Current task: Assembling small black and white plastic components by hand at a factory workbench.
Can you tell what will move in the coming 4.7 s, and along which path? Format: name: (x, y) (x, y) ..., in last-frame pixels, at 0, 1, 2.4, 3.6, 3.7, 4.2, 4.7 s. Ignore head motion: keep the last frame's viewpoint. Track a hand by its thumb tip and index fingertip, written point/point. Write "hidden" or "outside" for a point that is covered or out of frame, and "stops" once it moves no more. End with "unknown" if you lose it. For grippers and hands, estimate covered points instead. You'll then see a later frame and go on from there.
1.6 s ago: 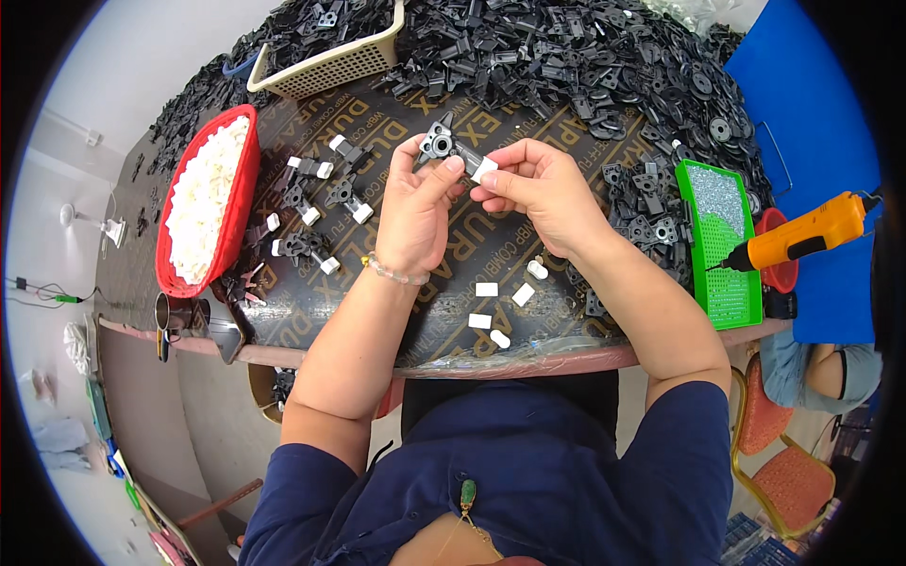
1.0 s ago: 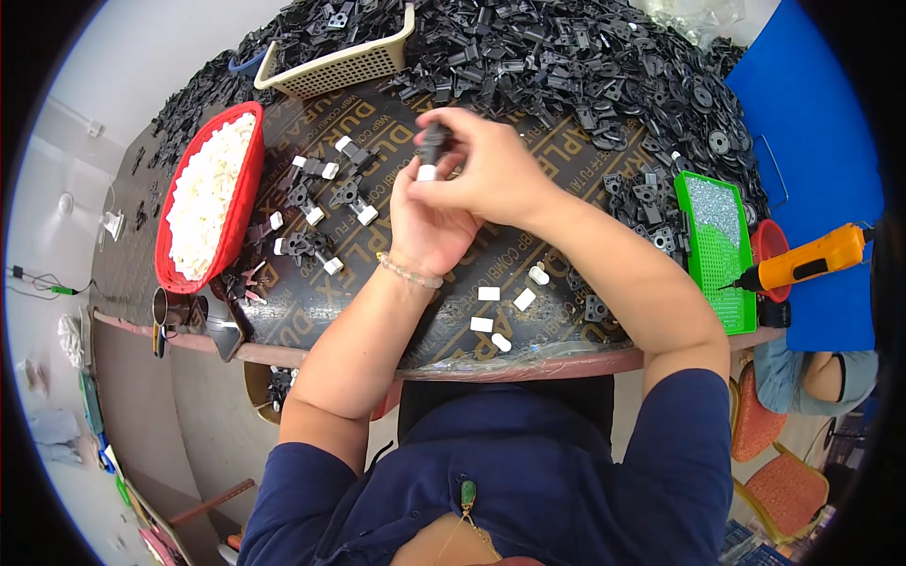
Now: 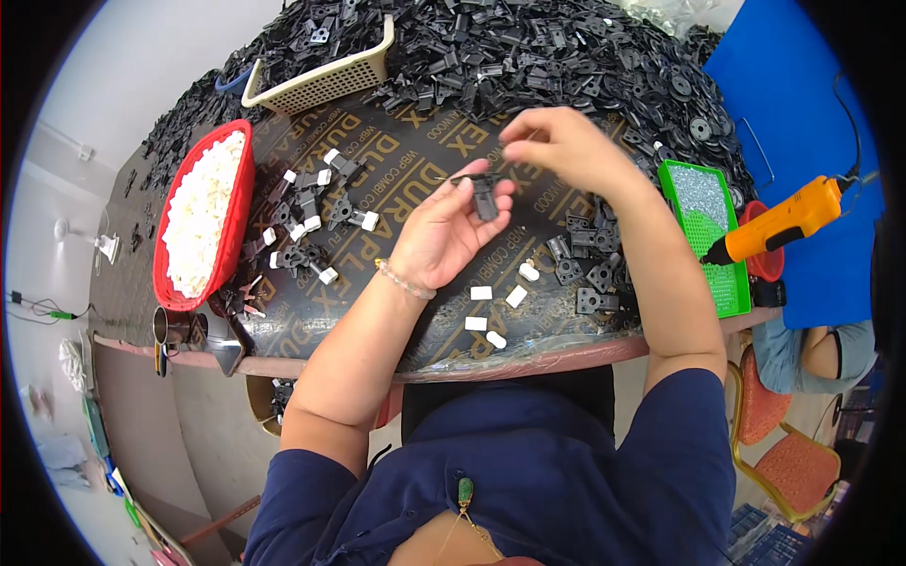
black plastic bracket half: (481, 192) (465, 164) (464, 157) (437, 171) (438, 172) (388, 155) hidden
black plastic bracket half: hidden (486, 167) (467, 157) (437, 172) (438, 173) (392, 154) hidden
white plastic cap: (528, 272) (528, 272) (528, 272) (480, 182) (477, 181) (386, 179) hidden
left hand: (463, 178)/(482, 162) (468, 178)/(461, 143) (471, 184)/(472, 174) (461, 179)/(433, 150) (459, 179)/(435, 153) (396, 166)/(448, 157) (354, 169)/(371, 156)
right hand: (515, 158)/(512, 141) (498, 184)/(488, 146) (502, 207)/(516, 197) (481, 192)/(477, 170) (479, 193)/(473, 166) (382, 202)/(380, 140) (504, 109)/(520, 95)

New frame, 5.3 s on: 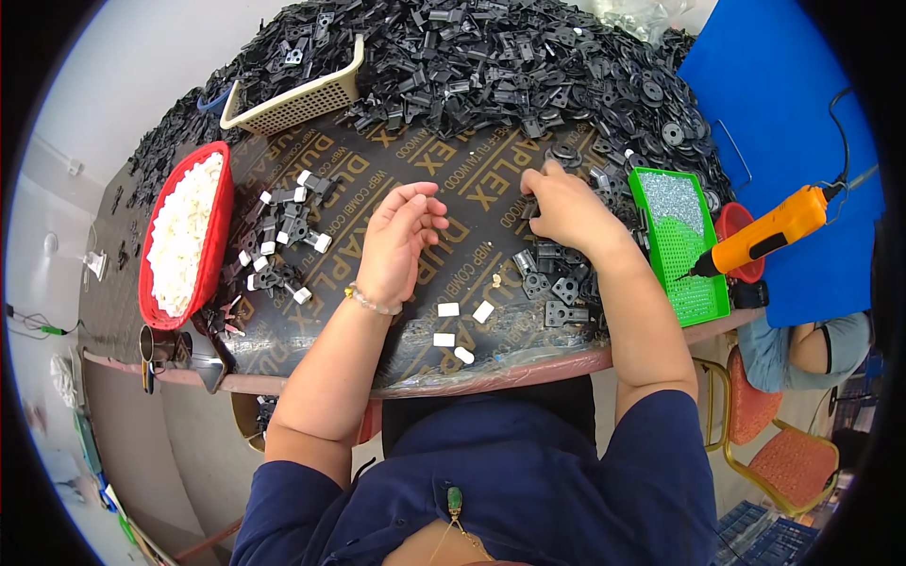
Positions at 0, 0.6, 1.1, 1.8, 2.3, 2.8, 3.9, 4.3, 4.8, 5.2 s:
black plastic bracket half: hidden hidden (473, 84) (421, 199) (416, 197) (442, 194) (393, 177) (405, 189) (412, 173) (282, 228)
black plastic bracket half: hidden hidden hidden (436, 175) (428, 199) (447, 192) (393, 178) (405, 190) (416, 172) (283, 228)
white plastic cap: (447, 308) (447, 308) (447, 308) (447, 308) (447, 308) (447, 308) (440, 223) (449, 200) (425, 206) (283, 249)
left hand: (419, 195)/(431, 187) (412, 198)/(426, 190) (416, 199)/(430, 188) (409, 189)/(423, 178) (408, 191)/(429, 180) (446, 217)/(451, 188) (397, 188)/(394, 177) (433, 203)/(397, 169) (389, 187)/(432, 176) (366, 190)/(404, 185)
right hand: (539, 219)/(534, 187) (461, 127)/(437, 99) (492, 99)/(478, 71) (459, 217)/(450, 178) (448, 233)/(437, 178) (461, 210)/(457, 175) (439, 240)/(427, 220) (447, 202)/(449, 194) (407, 233)/(400, 155) (291, 218)/(289, 160)

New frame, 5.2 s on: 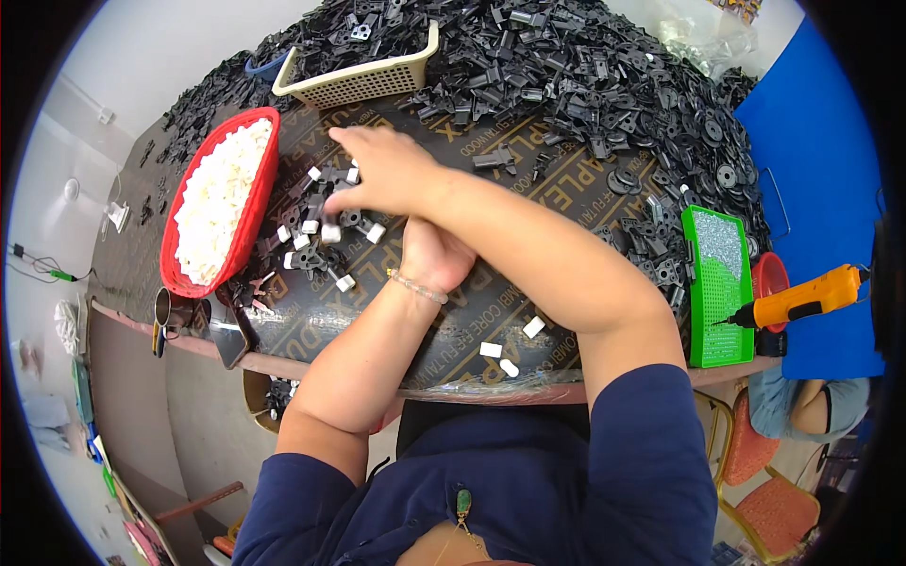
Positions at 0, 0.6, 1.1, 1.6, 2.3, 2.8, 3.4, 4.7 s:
black plastic bracket half: (333, 209) (323, 298) stops
black plastic bracket half: (334, 209) (323, 298) stops
white plastic cap: (331, 232) (350, 293) stops
black plastic bracket half: hidden (505, 203) (507, 209) (513, 212) (529, 212) (482, 171) (473, 187) (329, 232)
black plastic bracket half: hidden hidden hidden (539, 198) (533, 211) (482, 172) (473, 188) (329, 232)
white plastic cap: (534, 327) (534, 327) (534, 327) (534, 327) (534, 327) (534, 327) (514, 207) (333, 254)
left hand: (427, 183)/(467, 184) (502, 209)/(508, 187) (494, 207)/(496, 180) (497, 211)/(505, 196) (518, 230)/(517, 203) (481, 197)/(484, 191) (487, 200)/(464, 176) (428, 183)/(450, 179)
right hand: (343, 200)/(348, 138) (527, 225)/(530, 207) (591, 227)/(595, 206) (529, 217)/(522, 176) (538, 208)/(533, 186) (540, 318)/(534, 294) (514, 210)/(513, 196) (481, 153)/(470, 138)

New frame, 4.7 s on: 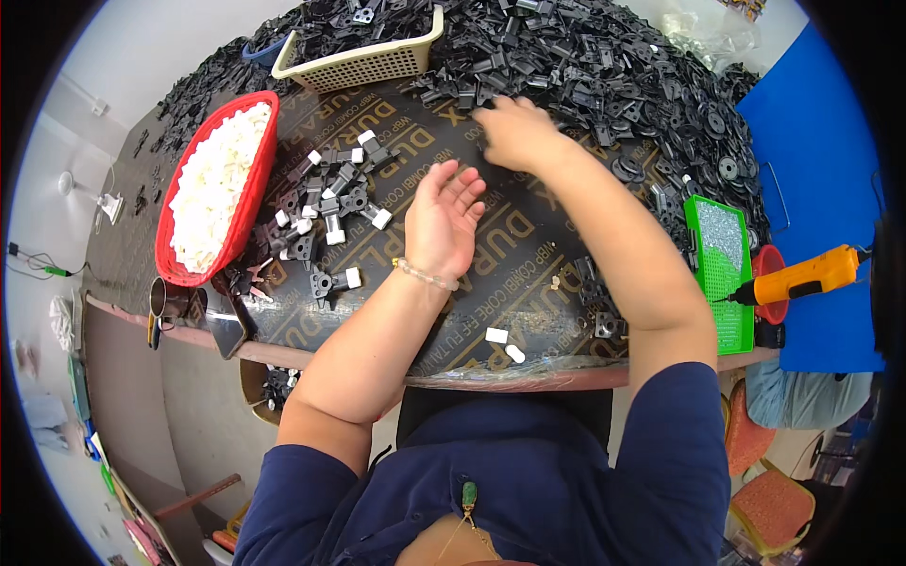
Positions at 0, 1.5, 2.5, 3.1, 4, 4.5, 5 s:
black plastic bracket half: hidden (504, 185) (528, 198) (454, 150) (482, 173) (456, 144) (377, 131)
black plastic bracket half: hidden (527, 188) (532, 200) (454, 152) (482, 174) (460, 144) (381, 130)
white plastic cap: (497, 335) (497, 335) (497, 335) (487, 335) (526, 197) (461, 173) (384, 159)
left hand: (434, 166)/(456, 164) (500, 183)/(503, 174) (523, 220)/(521, 205) (471, 170)/(462, 156) (507, 192)/(474, 159) (427, 157)/(485, 147) (343, 126)/(385, 118)
right hand: (487, 138)/(476, 124) (530, 220)/(546, 198) (543, 190)/(538, 189) (480, 349)/(491, 314) (521, 198)/(522, 184) (448, 197)/(445, 123) (377, 175)/(361, 99)

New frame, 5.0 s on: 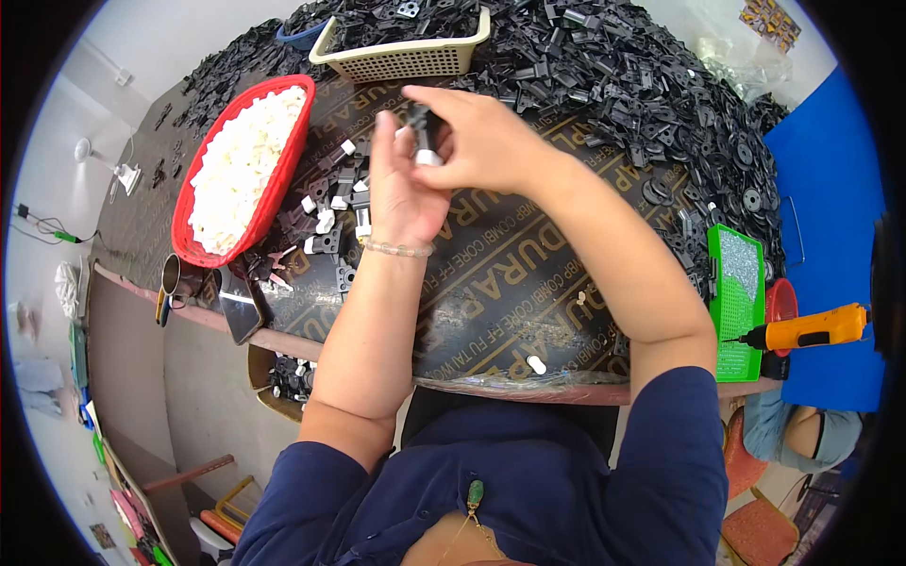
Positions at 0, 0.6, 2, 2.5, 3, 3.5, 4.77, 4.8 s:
black plastic bracket half: (422, 129) (475, 160) (439, 139) (398, 124) hidden hidden hidden hidden
black plastic bracket half: (426, 129) (479, 161) (443, 137) (402, 124) hidden hidden hidden hidden
white plastic cap: (428, 158) (476, 187) (439, 164) (394, 149) hidden hidden hidden hidden
handful of white plastic caps: hidden hidden hidden hidden hidden (248, 137) (596, 253) (594, 252)
left hand: (387, 120)/(429, 117) (468, 138)/(487, 133) (369, 124)/(410, 106) (427, 147)/(456, 140) (483, 171)/(512, 164) (487, 184)/(517, 169) unknown
right hand: (418, 174)/(408, 95) (482, 192)/(454, 121) (448, 162)/(419, 113) (399, 168)/(386, 101) (252, 175)/(235, 119) (257, 150)/(248, 132) (592, 270)/(594, 230) (591, 275)/(592, 229)

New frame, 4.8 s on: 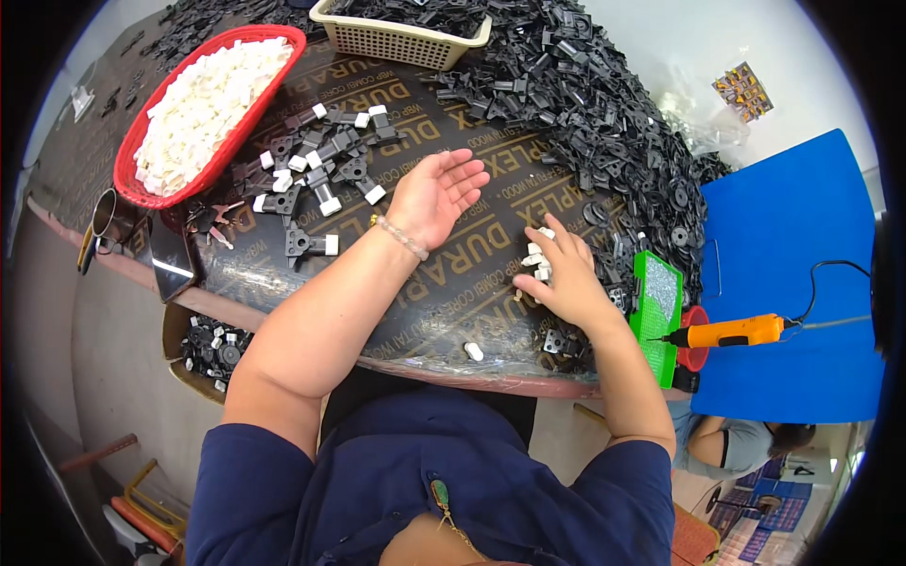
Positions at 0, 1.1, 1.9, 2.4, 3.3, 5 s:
handful of white plastic caps: hidden (200, 99) (512, 144) (544, 235) (561, 260) (561, 260)
black plastic bracket half: hidden hidden hidden hidden (523, 181) (519, 208)
right hand: (528, 276)/(535, 236) (220, 113)/(207, 86) (513, 164)/(507, 134) (531, 266)/(541, 215) (524, 206)/(522, 190) (542, 229)/(556, 186)

